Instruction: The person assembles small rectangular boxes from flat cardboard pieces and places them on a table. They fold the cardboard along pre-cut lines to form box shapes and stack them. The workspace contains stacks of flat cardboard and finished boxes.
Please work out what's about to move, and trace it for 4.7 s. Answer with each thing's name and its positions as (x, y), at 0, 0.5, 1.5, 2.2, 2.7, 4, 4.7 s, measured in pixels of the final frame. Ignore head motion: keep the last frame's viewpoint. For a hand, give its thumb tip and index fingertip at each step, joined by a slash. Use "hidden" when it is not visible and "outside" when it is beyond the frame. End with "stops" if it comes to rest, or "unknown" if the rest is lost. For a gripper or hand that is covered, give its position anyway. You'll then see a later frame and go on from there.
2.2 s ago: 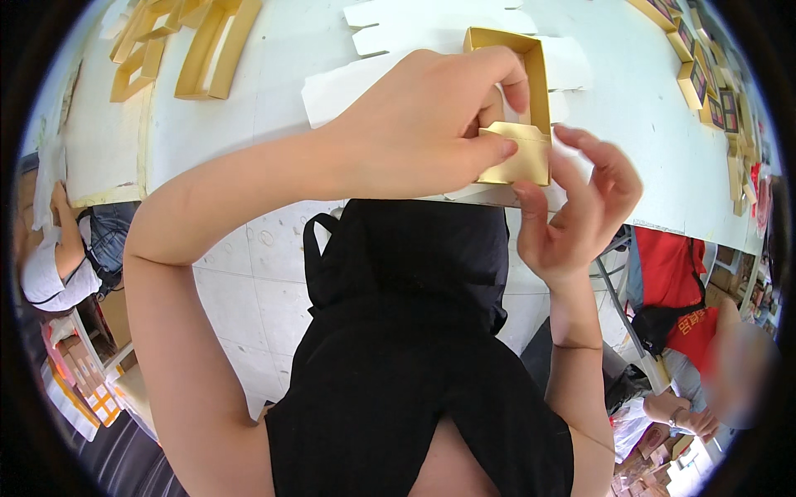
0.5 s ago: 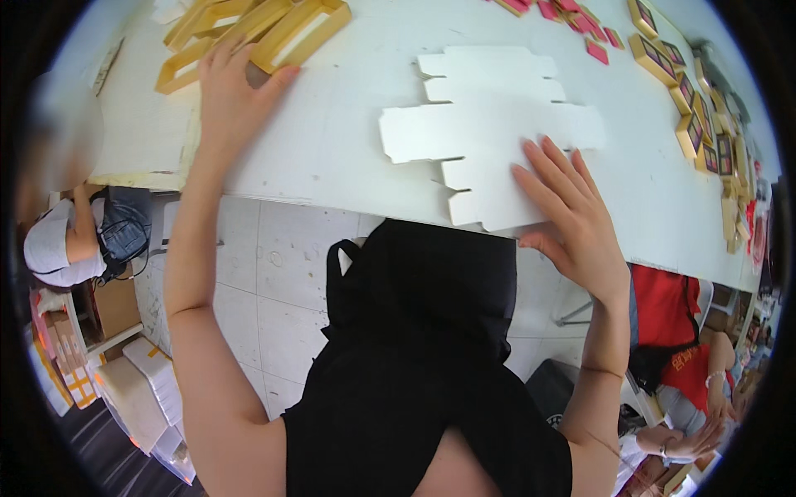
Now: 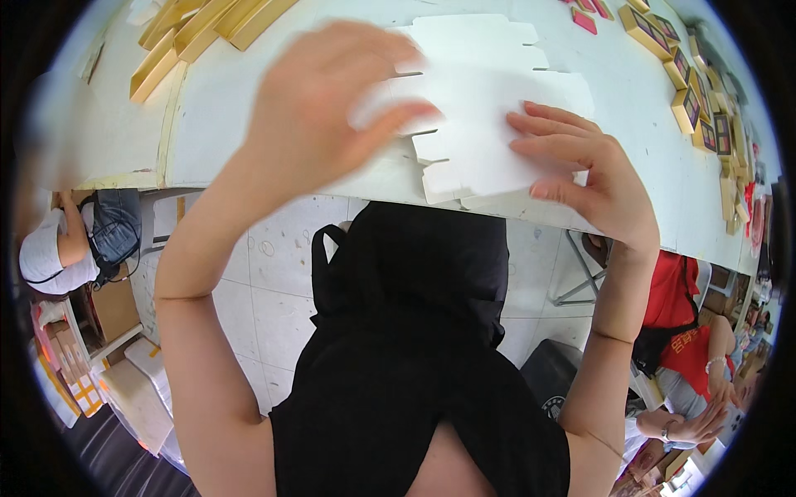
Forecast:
gold cardboard box: (485, 112) (491, 92) (468, 137) (495, 153) (486, 138) (482, 134) (497, 119)
left hand: (408, 114)/(410, 55) (485, 131)/(477, 92) (537, 80)/(503, 69) (521, 125)/(515, 112) (499, 110)/(506, 100) (446, 213)/(453, 207) (450, 169)/(486, 141)
right hand: (528, 192)/(515, 143) (515, 148)/(511, 130) (498, 237)/(516, 193) (493, 197)/(505, 175) (506, 150)/(510, 146) (484, 220)/(487, 203) (519, 156)/(513, 140)

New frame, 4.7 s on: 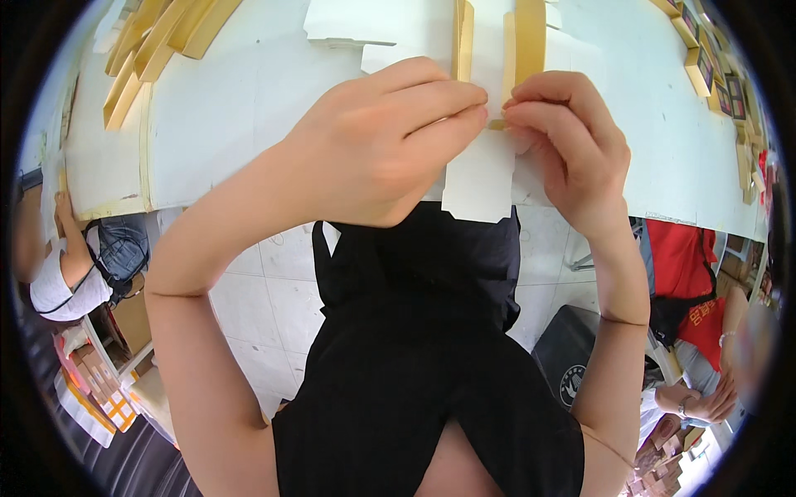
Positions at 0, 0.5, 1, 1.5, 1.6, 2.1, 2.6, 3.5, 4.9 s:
gold cardboard box: (490, 87) (489, 42) (480, 46) (523, 115) (514, 112) (530, 91) (526, 93) (508, 69) outside
left hand: (439, 151)/(476, 116) (479, 63)/(459, 77) outside (435, 170)/(443, 134) (426, 172)/(451, 148) (479, 146)/(493, 138) (504, 167)/(510, 137) (459, 56)/(533, 26) (215, 46)/(203, 42)
right hand: (519, 128)/(509, 112) (546, 124)/(534, 82) (487, 106)/(498, 96) (594, 78)/(571, 63) (581, 91)/(552, 67) (515, 161)/(538, 161) (548, 197)/(546, 154) (551, 143)/(542, 138) (480, 151)/(469, 115)

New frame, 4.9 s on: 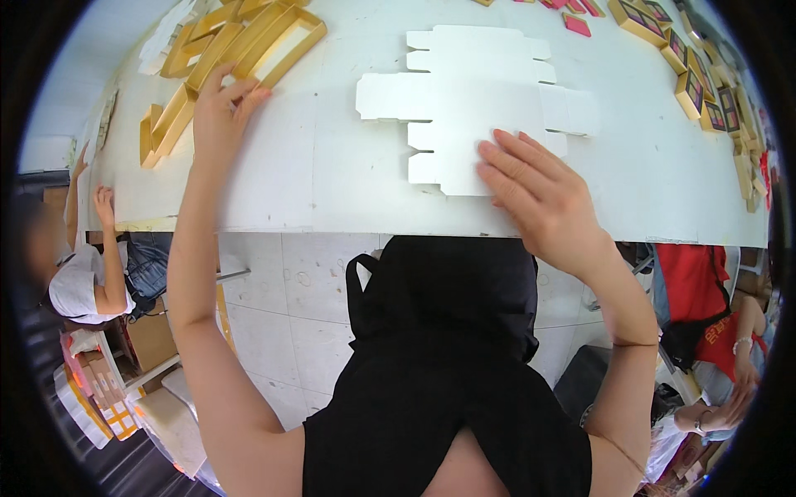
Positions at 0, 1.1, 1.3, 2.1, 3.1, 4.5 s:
gold cardboard box: (479, 109) (483, 94) (487, 91) (500, 148) (494, 133) (502, 135)
left hand: (268, 91)/(256, 86) (455, 146)/(469, 135) (468, 137)/(477, 129) (523, 102)/(507, 96) (492, 113)/(488, 80) (444, 209)/(485, 188)
right hand: (500, 197)/(490, 167) (507, 137)/(505, 118) (516, 143)/(506, 126) (541, 226)/(529, 200) (511, 151)/(512, 148) (519, 198)/(537, 173)

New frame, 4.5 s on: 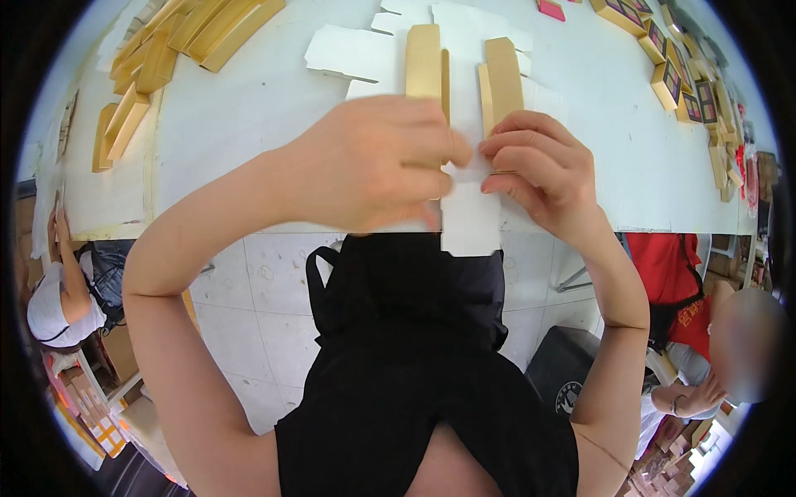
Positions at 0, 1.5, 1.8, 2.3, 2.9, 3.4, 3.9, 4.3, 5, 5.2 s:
gold cardboard box: (465, 124) (476, 107) (474, 95) (473, 86) (452, 144) (476, 120) (474, 121) (480, 108) (475, 86) (481, 103)
left hand: (402, 204)/(447, 182) (461, 130)/(478, 111) (462, 78)/(491, 49) (491, 59)/(484, 45) (386, 177)/(410, 144) (425, 187)/(442, 170) (414, 235)/(440, 182) (457, 148)/(449, 146) (464, 45)/(471, 39) (416, 110)/(468, 54)
right hand: (483, 191)/(503, 165) (519, 174)/(503, 118) (485, 146)/(472, 130) (482, 145)/(488, 137) (491, 186)/(498, 173) (476, 188)/(499, 185) (470, 190)/(480, 181) (504, 193)/(493, 126) (472, 155)/(485, 146) (517, 153)/(527, 139)

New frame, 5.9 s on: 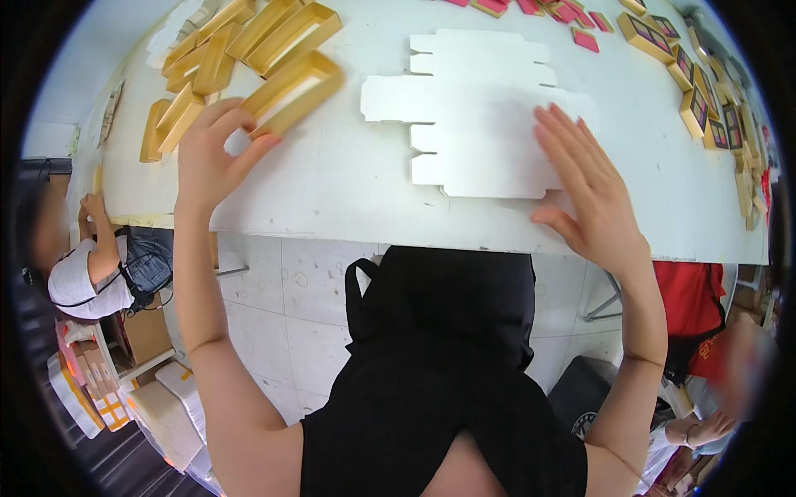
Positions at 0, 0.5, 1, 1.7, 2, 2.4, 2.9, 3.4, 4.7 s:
gold cardboard box: (291, 94) (267, 85) stops
gold cardboard box: (479, 114) (491, 110) (500, 103) (551, 53) (481, 141) (488, 161) (485, 125) (473, 123) (492, 160)
left hand: (273, 131)/(248, 121) (449, 168)/(452, 137) (480, 126)/(471, 116) (494, 71)/(477, 65) (544, 25)/(518, 64) (541, 122)/(526, 119) (519, 94)/(500, 90) (475, 87)/(468, 75) (465, 224)/(461, 196)
right hand: (531, 209)/(535, 127) (525, 173)/(523, 154) (514, 164)/(509, 144) (566, 46)/(548, 32) (509, 262)/(529, 184) (514, 204)/(520, 185) (514, 176)/(507, 153) (493, 133)/(493, 125) (536, 210)/(532, 204)

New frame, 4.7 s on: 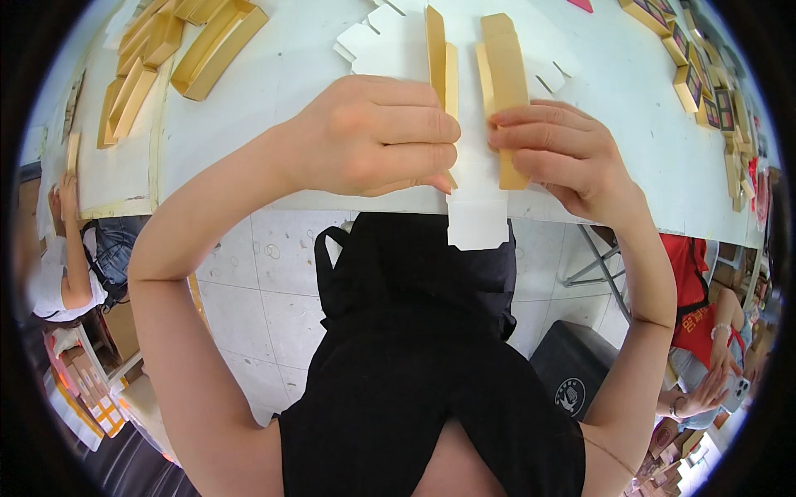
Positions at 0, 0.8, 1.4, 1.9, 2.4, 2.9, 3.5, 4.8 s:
gold cardboard box: (473, 112) (482, 96) (487, 64) (475, 60) (443, 71) (470, 103) (471, 78) (487, 33)
left hand: (442, 185)/(437, 153) (426, 190)/(459, 139) (468, 73)/(476, 50) (496, 46)/(502, 36) (445, 20)/(461, 4) (417, 176)/(445, 98) (463, 151)/(465, 131) (500, 3)/outside
right hand: (523, 170)/(519, 163) (508, 169)/(496, 143) (500, 132)/(492, 100) (482, 113)/(486, 109) (556, 60)/(540, 36) (494, 184)/(510, 157) (517, 161)/(491, 126) (502, 82)/(495, 73)

